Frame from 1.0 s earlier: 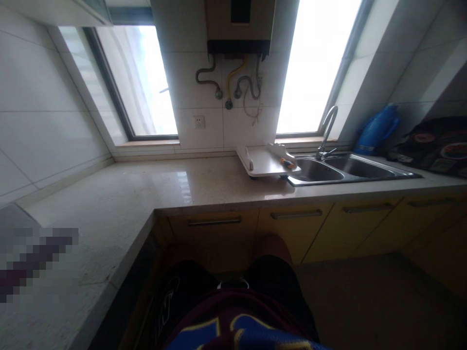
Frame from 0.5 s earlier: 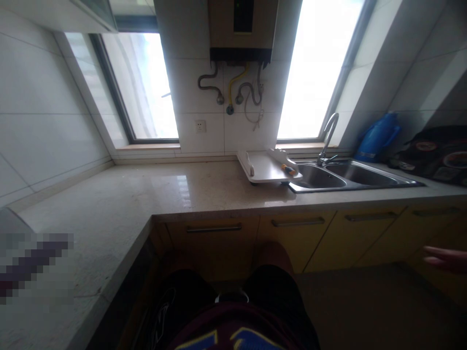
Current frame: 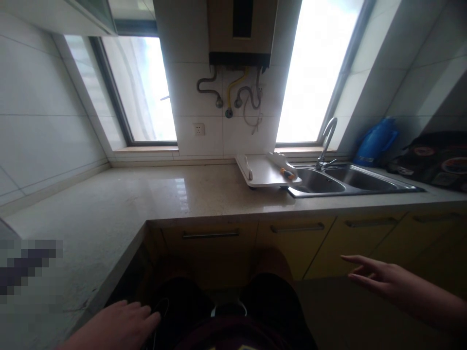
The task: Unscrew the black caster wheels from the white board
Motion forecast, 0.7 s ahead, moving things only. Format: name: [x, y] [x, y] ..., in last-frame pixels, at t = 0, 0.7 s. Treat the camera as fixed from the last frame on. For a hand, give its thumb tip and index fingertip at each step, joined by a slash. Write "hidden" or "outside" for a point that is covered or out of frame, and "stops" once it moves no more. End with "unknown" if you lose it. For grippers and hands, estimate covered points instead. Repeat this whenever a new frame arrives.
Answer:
left hand: outside/[155, 335] [166, 307]/[171, 297]
right hand: [350, 275]/[339, 260] [221, 290]/[222, 285]

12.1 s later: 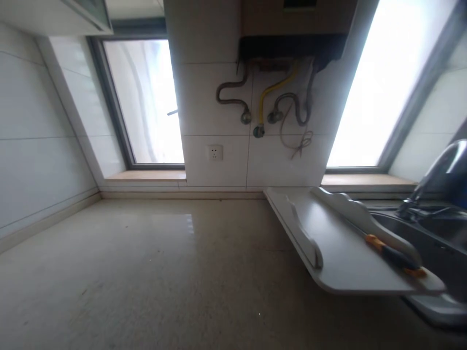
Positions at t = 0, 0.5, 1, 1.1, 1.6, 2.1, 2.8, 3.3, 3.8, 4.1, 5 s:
white board with black casters: [343, 241] [343, 241] [343, 241] [343, 241] [343, 241] [343, 241] [343, 241] [346, 244] [364, 298] [372, 314] [349, 306]
orange and black screwdriver: [390, 255] [390, 255] [390, 255] [390, 255] [385, 247] [371, 244] [347, 292] [341, 309] outside outside outside

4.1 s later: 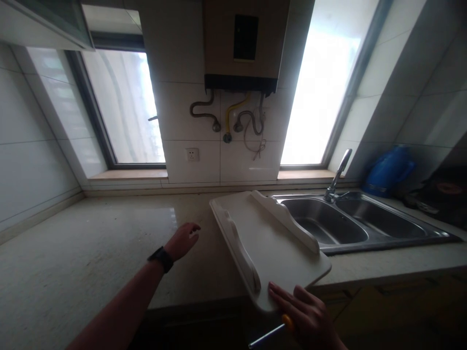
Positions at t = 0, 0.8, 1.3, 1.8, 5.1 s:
white board with black casters: [266, 243] [265, 246] [237, 247] [220, 257] [206, 225]
orange and black screwdriver: [287, 322] [305, 306] [300, 280] [296, 281] [281, 216]
left hand: [196, 235]/[199, 230] [213, 221]/[220, 209] [184, 243]/[191, 226] [154, 279]/[161, 258] [143, 221]/[146, 230]
right hand: [284, 309]/[271, 293] [302, 307]/[300, 286] [297, 286]/[292, 265] [288, 281]/[282, 262] [269, 211]/[270, 212]

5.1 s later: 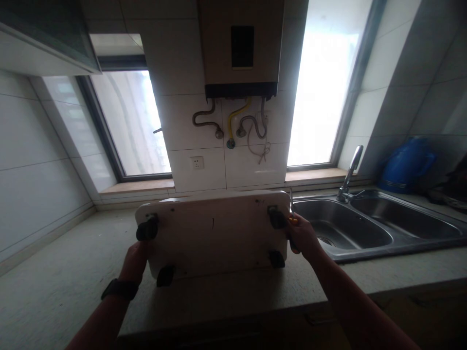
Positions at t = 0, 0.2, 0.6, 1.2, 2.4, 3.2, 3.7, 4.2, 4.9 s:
white board with black casters: [215, 236] [215, 235] [215, 232] [215, 233] [216, 240] [212, 246] [209, 251] [211, 249] [216, 246]
orange and black screwdriver: [293, 223] [291, 222] [289, 224] [290, 236] [292, 248] [286, 261] [247, 302] [275, 287] [282, 275]
left hand: [152, 236]/[155, 244] [155, 233]/[159, 238] [166, 250]/[169, 250] [166, 263]/[166, 259] [159, 252]/[164, 258] [190, 314]/[192, 285] [175, 269]/[171, 246] [177, 275]/[170, 261] [184, 268]/[186, 253]
right hand: [281, 219]/[282, 219] [278, 218]/[279, 217] [277, 219]/[277, 220] [276, 230]/[277, 236] [271, 230]/[276, 243] [273, 249]/[272, 261] [232, 289]/[231, 301] [261, 283]/[266, 292] [273, 263]/[274, 265]

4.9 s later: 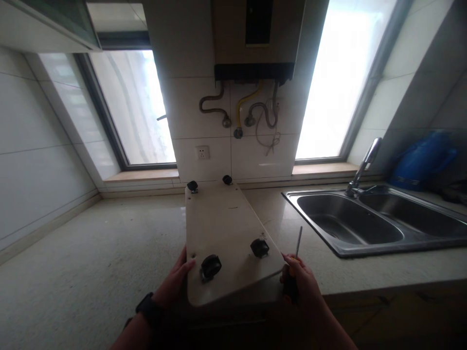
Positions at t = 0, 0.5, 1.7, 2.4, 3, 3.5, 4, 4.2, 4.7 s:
white board with black casters: [226, 236] [225, 237] [236, 236] stops
orange and black screwdriver: [293, 267] [290, 263] [315, 272] [294, 258] [269, 242] [263, 235] [265, 238] [266, 243] [231, 239]
left hand: [193, 257]/[194, 242] [194, 258]/[192, 240] [198, 255]/[195, 237] [203, 278]/[209, 255] [203, 282]/[207, 256] [199, 290]/[202, 255] [200, 289]/[200, 252] [197, 285]/[197, 253] [212, 304]/[201, 257]
right hand: [284, 255]/[284, 258] [279, 256]/[280, 260] [300, 265]/[301, 269] unknown

